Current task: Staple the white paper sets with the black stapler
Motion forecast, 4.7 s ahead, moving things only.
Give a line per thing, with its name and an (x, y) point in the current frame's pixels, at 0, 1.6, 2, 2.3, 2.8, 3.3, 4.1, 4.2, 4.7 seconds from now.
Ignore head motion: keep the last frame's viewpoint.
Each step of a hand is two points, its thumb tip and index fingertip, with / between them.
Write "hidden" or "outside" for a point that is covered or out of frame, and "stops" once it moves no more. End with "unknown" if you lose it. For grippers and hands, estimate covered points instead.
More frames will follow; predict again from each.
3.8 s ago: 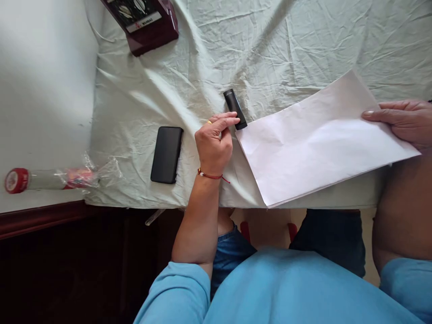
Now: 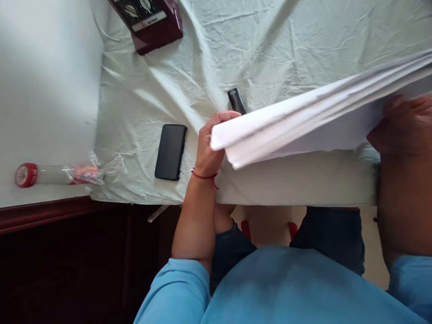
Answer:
stack of white paper sheets: (317, 117) (307, 129) (301, 111) (314, 126) (308, 154) (322, 155) (329, 151) (328, 152) (320, 152)
left hand: (243, 127)/(240, 123) (245, 134)/(247, 135) (231, 119)/(225, 141) (236, 115)/(240, 130) (250, 140)/(244, 147) (237, 136)/(234, 130) (240, 126)/(245, 119) (240, 126)/(246, 121) (241, 131)/(244, 120)

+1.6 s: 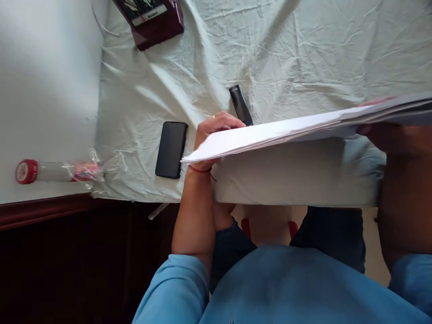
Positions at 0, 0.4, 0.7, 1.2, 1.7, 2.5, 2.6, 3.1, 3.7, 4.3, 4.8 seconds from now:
stack of white paper sheets: (311, 128) (305, 109) (317, 125) (310, 153) (324, 155) (331, 151) (331, 151) (323, 152) (324, 126) (304, 91) (317, 110)
left hand: (247, 133)/(249, 134) (233, 117)/(227, 140) (238, 113)/(241, 129) (251, 139)/(245, 146) (239, 134)/(235, 128) (242, 125)/(247, 118) (242, 125)/(247, 119) (242, 129)/(246, 119) (210, 102)/(229, 118) (233, 118)/(221, 135) (253, 143)/(241, 142)

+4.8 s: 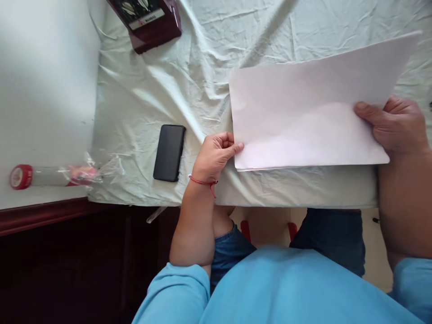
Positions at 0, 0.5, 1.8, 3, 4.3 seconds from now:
stack of white paper sheets: (314, 112) (316, 104) (310, 104) (306, 112) (301, 96)
left hand: (251, 145)/(239, 145) (250, 142)/(236, 146) (231, 121)/(227, 136) (229, 119)/(222, 141) (237, 121)/(242, 129)
right hand: (356, 106)/(353, 97) (360, 103)/(357, 93) (356, 107)/(353, 93) (353, 111)/(349, 100) (370, 107)/(369, 93)

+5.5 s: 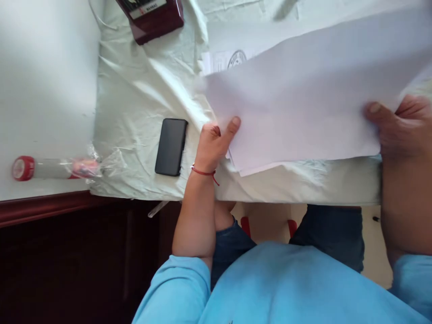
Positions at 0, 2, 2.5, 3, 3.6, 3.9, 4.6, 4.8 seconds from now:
stack of white paper sheets: (307, 101) (311, 104) (315, 104) (312, 109) (304, 144) (308, 153) (315, 147) (316, 146)
left hand: (240, 118)/(238, 131) (250, 140)/(245, 135) (248, 135)/(242, 131) unknown
right hand: (367, 110)/(361, 108) (349, 127)/(359, 119) (345, 123)/(354, 115) (346, 130)/(340, 117) (346, 127)/(336, 129) (344, 131)/(336, 138) (344, 120)/(341, 122) (345, 119)/(340, 119)

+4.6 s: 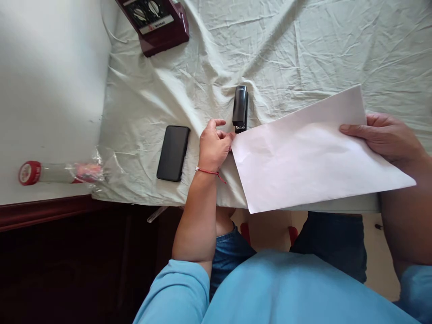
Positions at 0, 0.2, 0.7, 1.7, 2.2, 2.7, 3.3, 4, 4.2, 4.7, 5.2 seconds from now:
stack of white paper sheets: (314, 155) (315, 153) (319, 148) (326, 149) (326, 147) (320, 138) (303, 137) (306, 124) (309, 122) (313, 114) (309, 114)
black stapler: (240, 109) (240, 109) (240, 109) (242, 106) (244, 106) (237, 93) stops
left hand: (233, 134)/(228, 125) (233, 133)/(226, 123) (232, 128)/(233, 121) (240, 124)/(249, 117) (242, 126)/(250, 120) (215, 103)/(235, 126) (247, 129)/(235, 150) (251, 140)/(235, 148) (250, 137)/(236, 148) (255, 152)/(245, 146) (252, 143)/(241, 153)
right hand: (341, 129)/(338, 130) (342, 128)/(338, 127) (350, 124)/(344, 123) (353, 125)/(349, 123) (358, 122)/(353, 121) (374, 115)/(371, 106) (353, 114)/(352, 106) (359, 108)/(357, 97) (362, 106)/(360, 97) (367, 104)/(365, 95) (367, 105)/(365, 95)

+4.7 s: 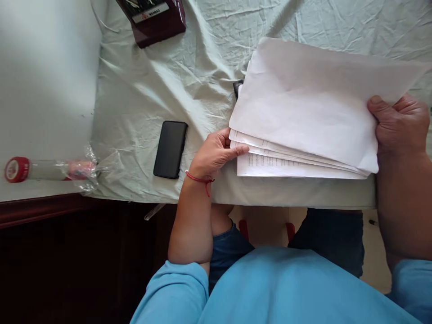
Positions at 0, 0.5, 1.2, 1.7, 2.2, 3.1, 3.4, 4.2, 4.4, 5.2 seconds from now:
stack of white paper sheets: (314, 110) (311, 110) (313, 114) (304, 112) (305, 114) (310, 104) (298, 106) (302, 88) (299, 75) (299, 106)
left hand: (255, 148)/(245, 142) (252, 140)/(240, 149) (250, 152)/(238, 154) (244, 140)/(227, 158) (221, 110)/(221, 138) (240, 119)/(237, 137) (237, 116)/(230, 127) (237, 124)/(229, 133) (243, 131)/(233, 126) (228, 114)/(233, 122)
right hand: (369, 100)/(367, 91) (368, 101)/(366, 91) (369, 102)/(366, 90) (365, 105)/(359, 95) (364, 106)/(359, 94) (379, 103)/(372, 90) (359, 117)/(346, 106) (355, 119)/(353, 102) (369, 106)/(388, 80) (353, 115)/(346, 109)

